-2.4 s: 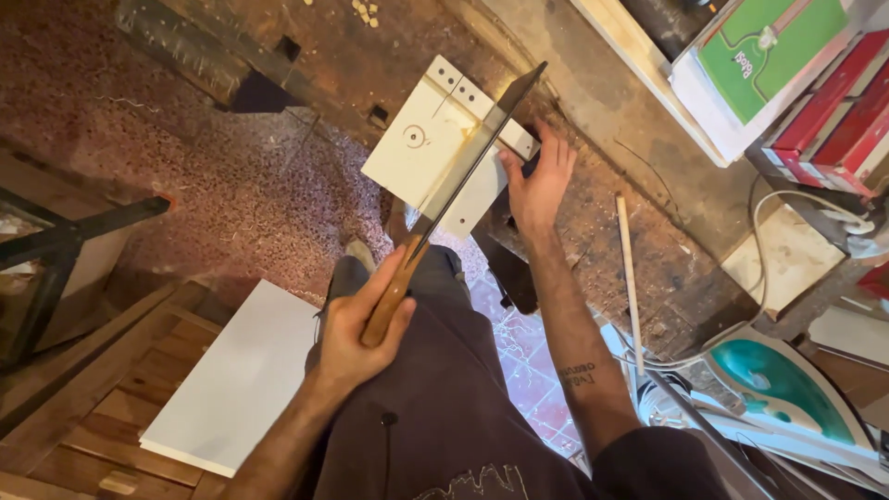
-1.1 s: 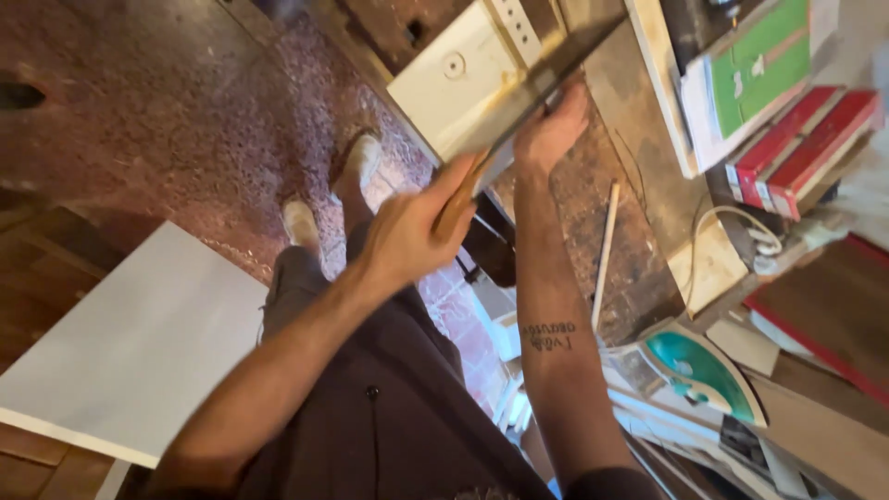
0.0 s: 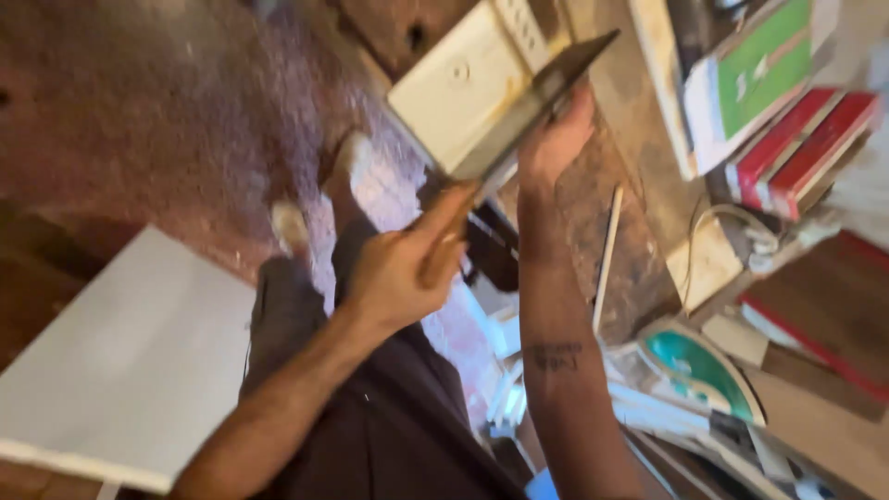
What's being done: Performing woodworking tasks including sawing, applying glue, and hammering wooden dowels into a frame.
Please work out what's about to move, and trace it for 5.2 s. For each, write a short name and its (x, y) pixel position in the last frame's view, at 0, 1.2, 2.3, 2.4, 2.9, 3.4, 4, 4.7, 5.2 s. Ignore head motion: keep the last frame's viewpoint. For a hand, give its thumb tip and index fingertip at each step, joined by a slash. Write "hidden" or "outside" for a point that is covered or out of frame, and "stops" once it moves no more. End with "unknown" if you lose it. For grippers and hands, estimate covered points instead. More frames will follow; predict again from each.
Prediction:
left hand: (457, 246)/(461, 186) (452, 234)/(451, 172) (448, 246)/(445, 184) (450, 250)/(443, 187) (449, 251)/(444, 186) (450, 264)/(441, 198) (450, 262)/(439, 197) (449, 267)/(444, 204) (456, 261)/(460, 193)
right hand: (550, 96)/(578, 68) (554, 106)/(575, 70) (534, 79)/(561, 74) (538, 84)/(565, 75) (539, 79)/(564, 78) (540, 88)/(564, 76) (542, 81)/(560, 75) (542, 85)/(565, 80) (553, 88)/(573, 68)

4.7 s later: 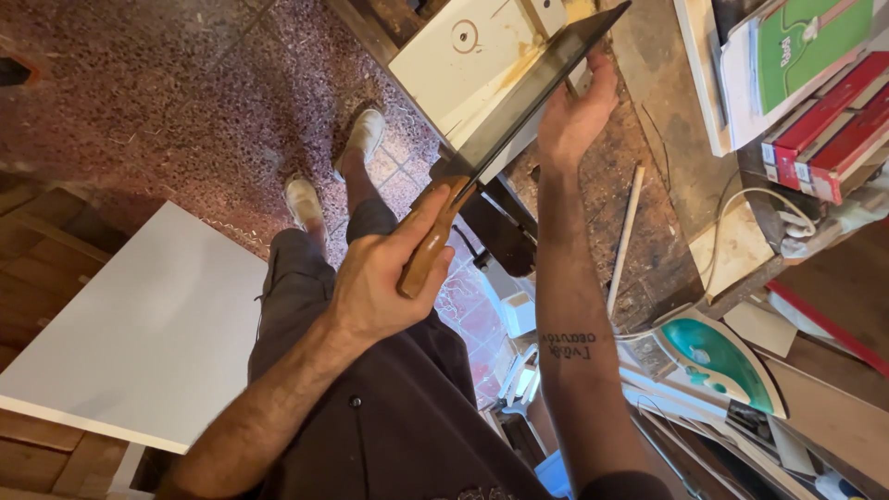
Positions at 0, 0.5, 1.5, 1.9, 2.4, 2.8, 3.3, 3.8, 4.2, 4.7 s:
backsaw with wooden handle: (507, 125) (514, 120) (508, 132) (529, 102) (517, 112) (539, 80) (490, 82) outside (611, 57) (660, 164)
left hand: (447, 252)/(443, 186) (454, 247)/(459, 175) (452, 255)/(448, 189) (479, 208)/(489, 145) (470, 223)/(481, 156) (496, 174)/(498, 117) (439, 243)/(432, 159) (381, 173)/(343, 56) (553, 176)/(598, 61) (638, 230)/(714, 202)
right hand: (557, 58)/(583, 51) (569, 61)/(591, 38) (572, 87)/(592, 48) (564, 81)/(596, 48) (566, 80)/(603, 41) (563, 72)/(597, 40) (584, 52)/(608, 34) outside (652, 149)/(651, 155) (588, 298)/(580, 296)

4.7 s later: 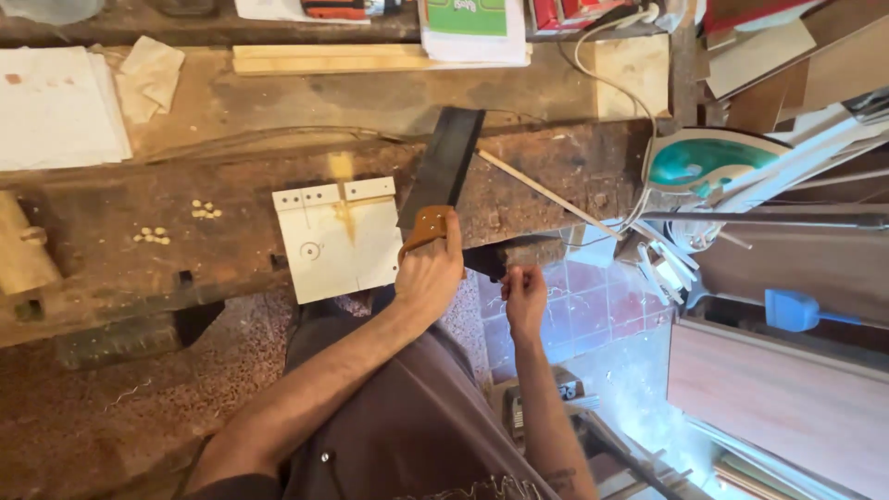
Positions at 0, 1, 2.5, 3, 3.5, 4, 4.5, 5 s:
bunch of small wooden dowel plugs: (179, 222) (179, 222) (179, 222) (191, 282) (151, 315) (173, 290) (145, 305) hidden
left hand: (446, 256)/(451, 210) (416, 279)/(414, 265) (85, 283)/(110, 275) (147, 263)/(165, 261) (74, 311)/(94, 308) (124, 275)/(140, 270) (51, 283)/(78, 305) outside
right hand: (518, 267)/(512, 272) (416, 255)/(418, 274) (142, 222)/(146, 220) (84, 293)/(66, 287) (87, 264)/(76, 252) (92, 280)/(80, 268) (46, 283)/(49, 279) unknown

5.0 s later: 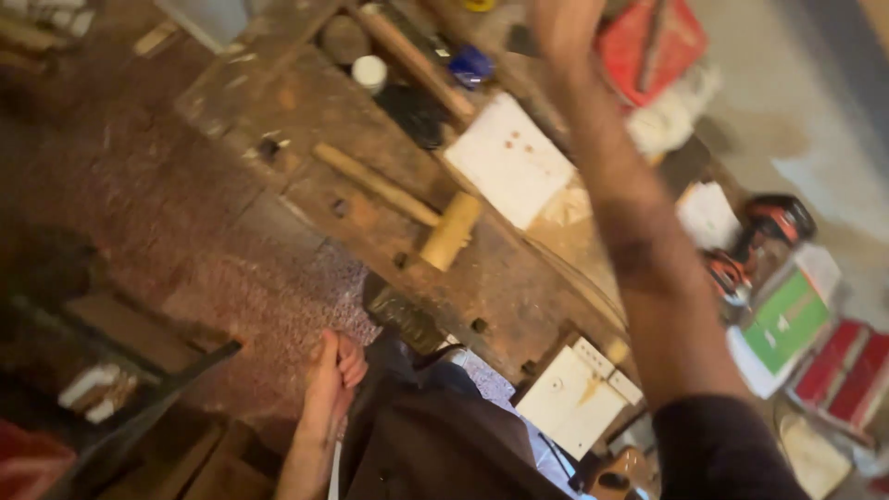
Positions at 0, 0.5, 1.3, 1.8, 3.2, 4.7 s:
wooden mallet: (425, 217) (425, 217) (547, 331) outside (507, 457) outside
yellow glue bottle: hidden (599, 40) outside outside outside outside
short wooden dowel piece: hidden hidden hidden hidden (607, 394) outside
left hand: (333, 327)/(344, 357) (385, 252)/(397, 221) (565, 383)/(569, 358) outside (541, 485)/(534, 495) outside

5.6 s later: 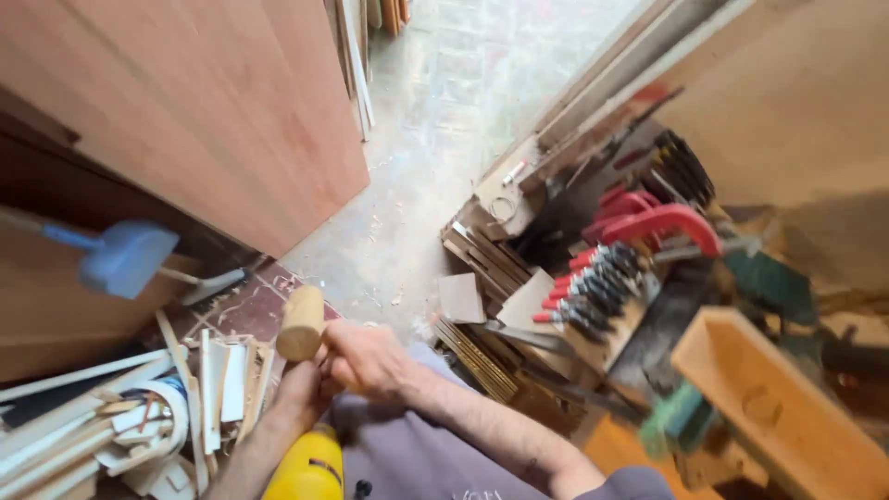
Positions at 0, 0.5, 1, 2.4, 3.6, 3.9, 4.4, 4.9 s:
wooden mallet: (306, 328) outside outside outside outside outside stops
yellow glue bottle: (308, 469) (340, 117) outside outside outside outside outside outside
left hand: (328, 330)/(335, 332) outside outside outside outside outside outside outside
right hand: (343, 360)/(335, 349) (443, 2)/(436, 17) outside outside outside outside outside outside

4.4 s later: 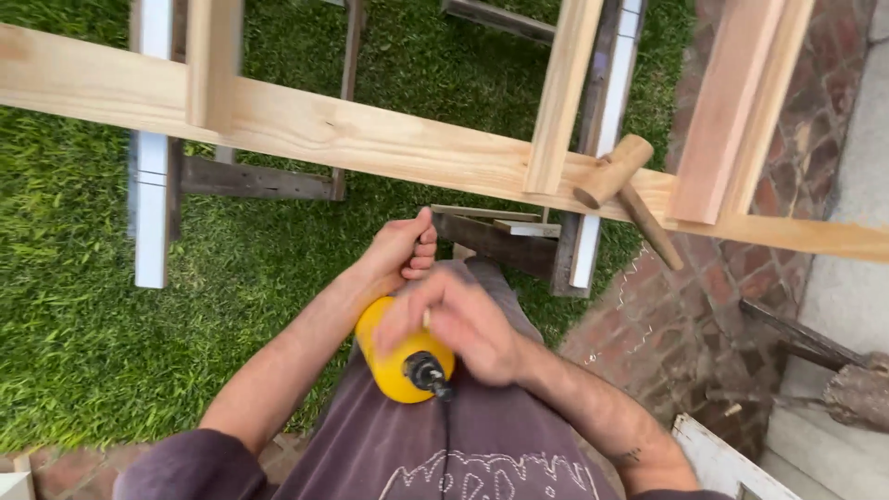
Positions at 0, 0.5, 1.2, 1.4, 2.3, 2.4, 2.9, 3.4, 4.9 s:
yellow glue bottle: (403, 350) (441, 271) (541, 160) (536, 156) (537, 165) (536, 166) (540, 173) (540, 173) (887, 485)
short wooden dowel piece: (425, 318) (514, 219) (608, 127) (626, 110) (624, 126) (625, 131) (653, 181) hidden hidden
left hand: (431, 205)/(427, 238) (444, 146)/(431, 178) (466, 154)/(459, 144) (459, 154)/(458, 145) (441, 165)/(453, 130) (437, 167)/(448, 127) (431, 172)/(434, 115) (518, 205)/(504, 132) outside/(873, 473)
right hand: (427, 312)/(404, 323) (534, 223)/(499, 231) (640, 113)/(616, 111) (637, 110)/(609, 109) (633, 133)/(615, 126) (635, 136)/(618, 128) (653, 185)/(644, 175) (628, 258)/(601, 264) outside

